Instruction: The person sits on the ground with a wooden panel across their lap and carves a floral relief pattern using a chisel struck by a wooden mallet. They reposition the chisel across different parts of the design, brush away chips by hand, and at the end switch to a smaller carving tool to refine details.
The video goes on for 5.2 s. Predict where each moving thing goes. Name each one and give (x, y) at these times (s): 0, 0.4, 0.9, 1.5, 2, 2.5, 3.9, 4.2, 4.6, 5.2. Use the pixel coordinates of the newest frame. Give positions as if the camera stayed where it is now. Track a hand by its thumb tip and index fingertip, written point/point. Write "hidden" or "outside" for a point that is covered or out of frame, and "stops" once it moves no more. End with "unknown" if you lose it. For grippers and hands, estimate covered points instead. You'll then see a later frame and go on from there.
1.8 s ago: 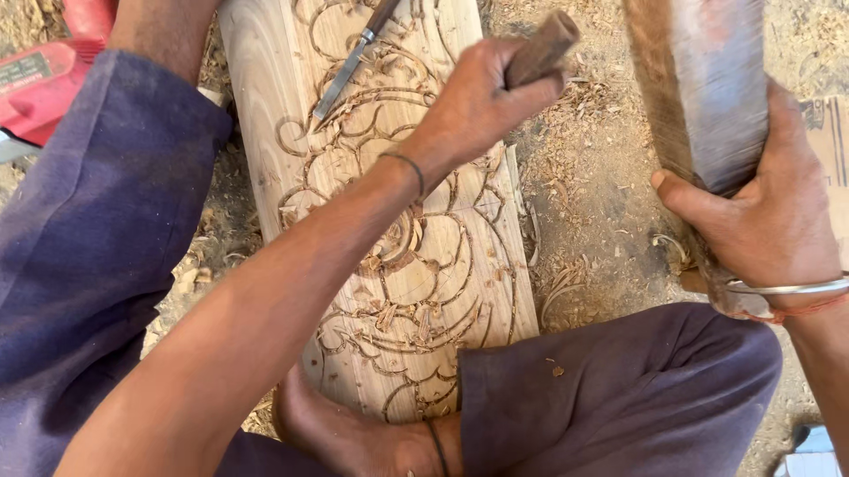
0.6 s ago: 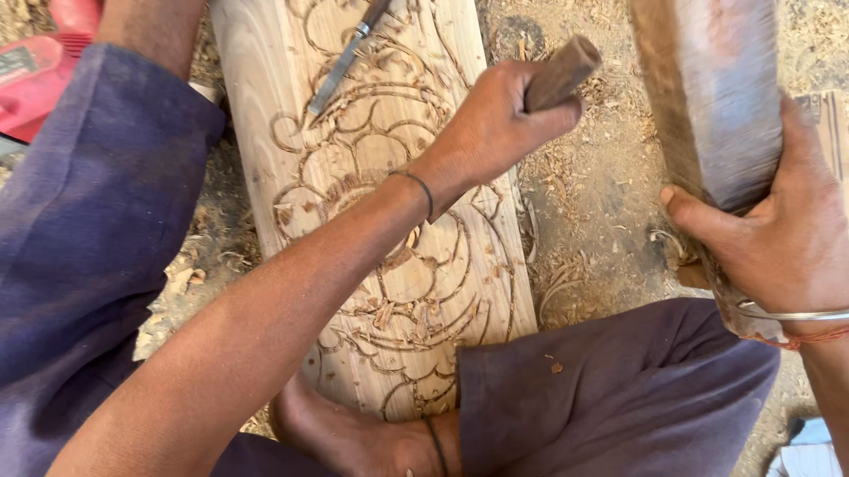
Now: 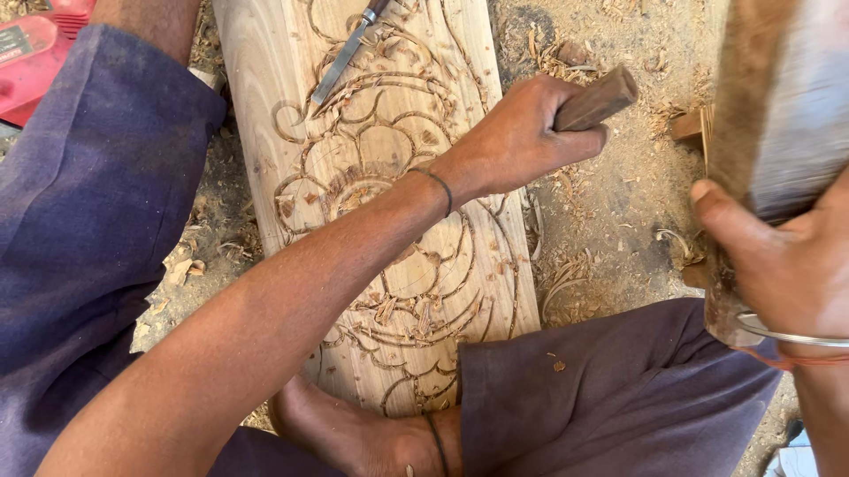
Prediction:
wide flat chisel with wooden handle: (562, 118) (566, 122) (579, 155) (580, 144) (600, 177) (595, 182) (579, 122) (586, 131) (580, 133) (530, 112)
wooden block mallet: (776, 152) (726, 158) (717, 190) (776, 219) (755, 204) (710, 234) (740, 268) (759, 224) (712, 210) (690, 274)
left hand: (596, 141)/(574, 147) (593, 151)/(576, 151) (587, 186)/(567, 178) (605, 177)/(576, 179) (618, 210)/(598, 204) (606, 216)/(596, 202) (600, 150)/(572, 157) (603, 157)/(579, 162) (591, 164)/(577, 164) (538, 138)/(516, 150)
right hand: (688, 191)/(775, 122) (687, 201)/(766, 114) (676, 243)/(767, 144) (697, 253)/(780, 182) (694, 251)/(815, 169) (678, 267)/(798, 169) (663, 304)/(800, 215) (654, 247)/(829, 154) (657, 244)/(795, 138) (643, 280)/(718, 199)

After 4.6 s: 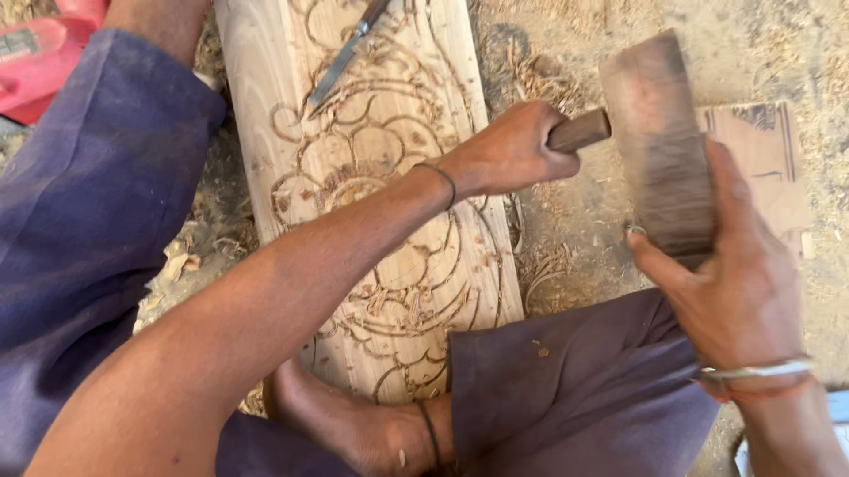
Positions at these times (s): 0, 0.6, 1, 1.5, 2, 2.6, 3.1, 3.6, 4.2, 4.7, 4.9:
wide flat chisel with wooden handle: (556, 138) (508, 115) (289, 172) (396, 186) (634, 199) outside outside (655, 179) (588, 217) (608, 217) (735, 203)
wooden block mallet: (671, 199) (657, 263) (585, 175) (563, 172) stops
left hand: (566, 166)/(554, 167) (517, 139)/(498, 151) (280, 97)/(277, 115) (374, 105)/(383, 141) (420, 199)/(396, 154) (420, 205)/(416, 164) (384, 193)/(347, 145) (375, 263)/(375, 257) outside/(440, 464) outside/(401, 471) outside/(421, 475)
right hand: (626, 234)/(738, 136) (616, 271)/(680, 197) (559, 190)/(611, 127) (454, 254)/(457, 233) (635, 237)/(613, 255) (614, 183)/(656, 94) (830, 231)/(766, 187) (667, 226)/(630, 228) (607, 252)/(578, 258) (627, 246)/(600, 256) (753, 250)/(713, 255)

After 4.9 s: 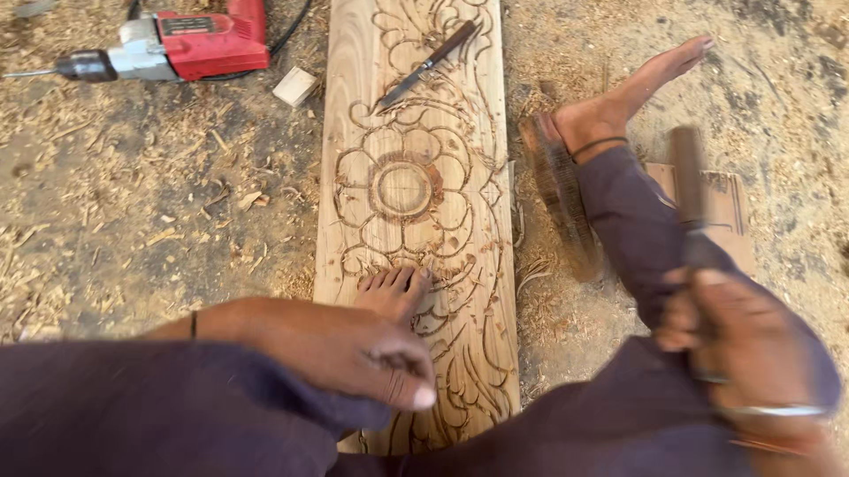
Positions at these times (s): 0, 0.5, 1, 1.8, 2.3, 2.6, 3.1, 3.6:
wide flat chisel with wooden handle: (698, 246) (715, 103) (651, 145) (581, 191) (505, 203) (396, 128) (365, 103) (369, 107)
small narrow carving chisel: (427, 66) (427, 66) (427, 66) (427, 66) (427, 66) (427, 66) (427, 66) (443, 83)
left hand: (407, 408)/(409, 408) (430, 460)/(424, 446) (424, 380)/(422, 332) (544, 221)/(542, 231) (496, 190)/(517, 202) (387, 140)/(393, 140) (362, 108)/(364, 79) (416, 274)/(442, 223)
right hand: (709, 280)/(678, 285) (661, 56)/(645, 78) outside/(427, 34) (602, 193)/(591, 221) (521, 209)/(526, 241) (486, 186)/(482, 210) (511, 164)/(506, 184) (462, 108)/(462, 94)

